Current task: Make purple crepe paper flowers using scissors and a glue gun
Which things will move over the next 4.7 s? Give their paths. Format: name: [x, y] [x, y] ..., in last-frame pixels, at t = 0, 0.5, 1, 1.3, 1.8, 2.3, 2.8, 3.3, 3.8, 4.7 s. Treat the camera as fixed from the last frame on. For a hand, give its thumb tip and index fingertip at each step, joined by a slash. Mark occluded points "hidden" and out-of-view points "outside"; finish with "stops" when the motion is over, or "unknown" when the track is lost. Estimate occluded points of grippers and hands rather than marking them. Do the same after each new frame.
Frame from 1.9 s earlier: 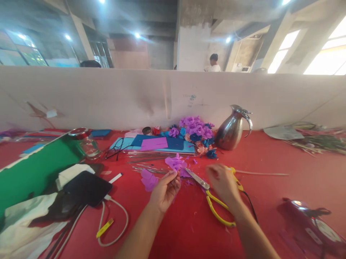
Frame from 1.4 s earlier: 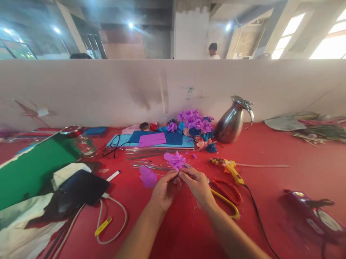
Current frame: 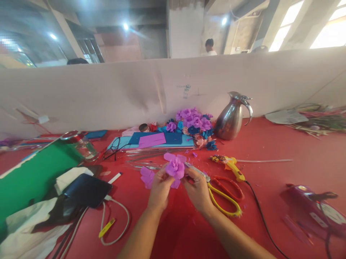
purple crepe paper flower: [176, 168] [176, 170] [179, 165] [180, 167] [181, 167] [180, 169] [173, 162] [176, 163] [181, 163] [180, 162]
left hand: [182, 175]/[177, 169] [177, 173]/[177, 167] [181, 174]/[181, 167] [181, 174]/[182, 168] [180, 173]/[181, 169] [182, 175]/[182, 171] [174, 168]/[175, 166] [178, 171]/[176, 169] [182, 173]/[180, 173] [180, 170]/[177, 171]
right hand: [181, 176]/[176, 175] [180, 176]/[178, 171] [181, 172]/[179, 173] [182, 172]/[182, 175] [181, 174]/[183, 176] [183, 173]/[183, 174] [183, 170]/[182, 172] [180, 173]/[179, 171] [183, 171]/[181, 172] [197, 163]/[196, 163]

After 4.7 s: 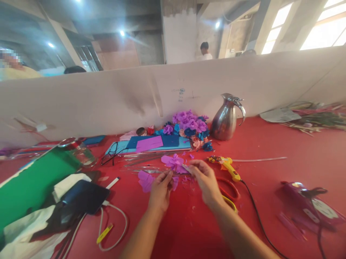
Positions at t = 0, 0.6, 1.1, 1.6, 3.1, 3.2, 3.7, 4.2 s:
yellow hot glue gun: [227, 165] [226, 161] [197, 157] [189, 166] stops
purple crepe paper flower: [176, 164] [169, 161] [164, 161] stops
left hand: [175, 172]/[173, 173] [171, 171]/[168, 170] [165, 170]/[161, 169] stops
right hand: [192, 164]/[191, 164] [226, 169]/[230, 169] [193, 161]/[197, 166] [187, 173]/[186, 168] [188, 173]/[189, 171] [188, 173]/[189, 172] stops

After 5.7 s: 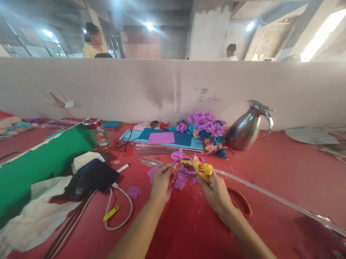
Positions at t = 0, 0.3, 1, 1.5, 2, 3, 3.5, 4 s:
yellow hot glue gun: [201, 169] [201, 169] [201, 169] [201, 169] [203, 168] [203, 168] [201, 170] [231, 157]
right hand: [199, 176]/[199, 178] [199, 176]/[199, 180] [199, 176]/[199, 180] [199, 175]/[200, 178] [200, 175]/[200, 175] [200, 175]/[200, 174] [199, 177]/[199, 177] [223, 161]/[222, 166]

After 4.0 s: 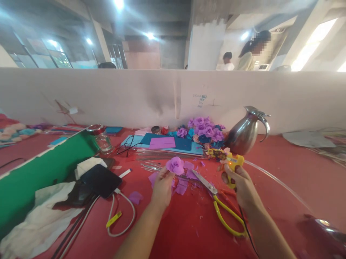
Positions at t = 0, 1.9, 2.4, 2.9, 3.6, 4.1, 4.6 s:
yellow hot glue gun: [230, 161] [247, 182] stops
purple crepe paper flower: [175, 165] [189, 176] [181, 183] [182, 181] [185, 183] stops
left hand: [178, 172]/[175, 169] [192, 181]/[190, 176] [170, 181]/[175, 180] [173, 180]/[178, 180] [177, 181]/[182, 183] [177, 181]/[182, 185] [176, 182]/[182, 182]
right hand: [223, 166]/[222, 170] [193, 184]/[187, 185] [195, 180]/[192, 179] [193, 179]/[190, 180] [195, 183]/[190, 186] [193, 181]/[190, 182] [195, 183]/[190, 186]

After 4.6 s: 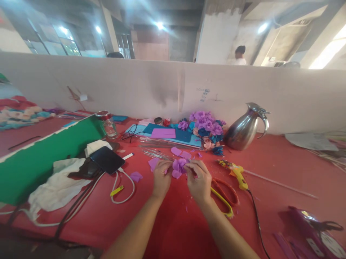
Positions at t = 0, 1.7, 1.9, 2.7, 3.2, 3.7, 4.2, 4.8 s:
purple crepe paper flower: [180, 166] [172, 165] [172, 163] [170, 156] [176, 160] [176, 162] [171, 164] [177, 168]
right hand: [188, 166]/[184, 169] [188, 169]/[186, 166] [185, 172]/[181, 171] [186, 168]/[182, 169] [181, 167]/[180, 177] [179, 171]/[179, 175] [186, 167]/[186, 177] [188, 164]/[187, 168]

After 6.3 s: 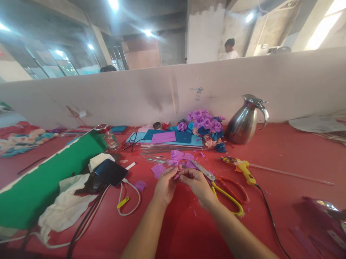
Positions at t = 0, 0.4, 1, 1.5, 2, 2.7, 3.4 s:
purple crepe paper flower: [176, 159] [177, 159] [177, 158] [172, 156] [169, 157] [158, 155] [175, 156]
left hand: [179, 169]/[179, 168] [180, 169]/[180, 168] [180, 169]/[179, 168] [176, 166]/[173, 166] [172, 165]/[170, 165] [161, 162]/[160, 165] [175, 166]/[174, 164]
right hand: [180, 177]/[179, 176] [181, 177]/[180, 177] [183, 170]/[182, 169] [182, 174]/[179, 174] [195, 163]/[193, 163] [179, 184]/[175, 182] [185, 173]/[180, 173]

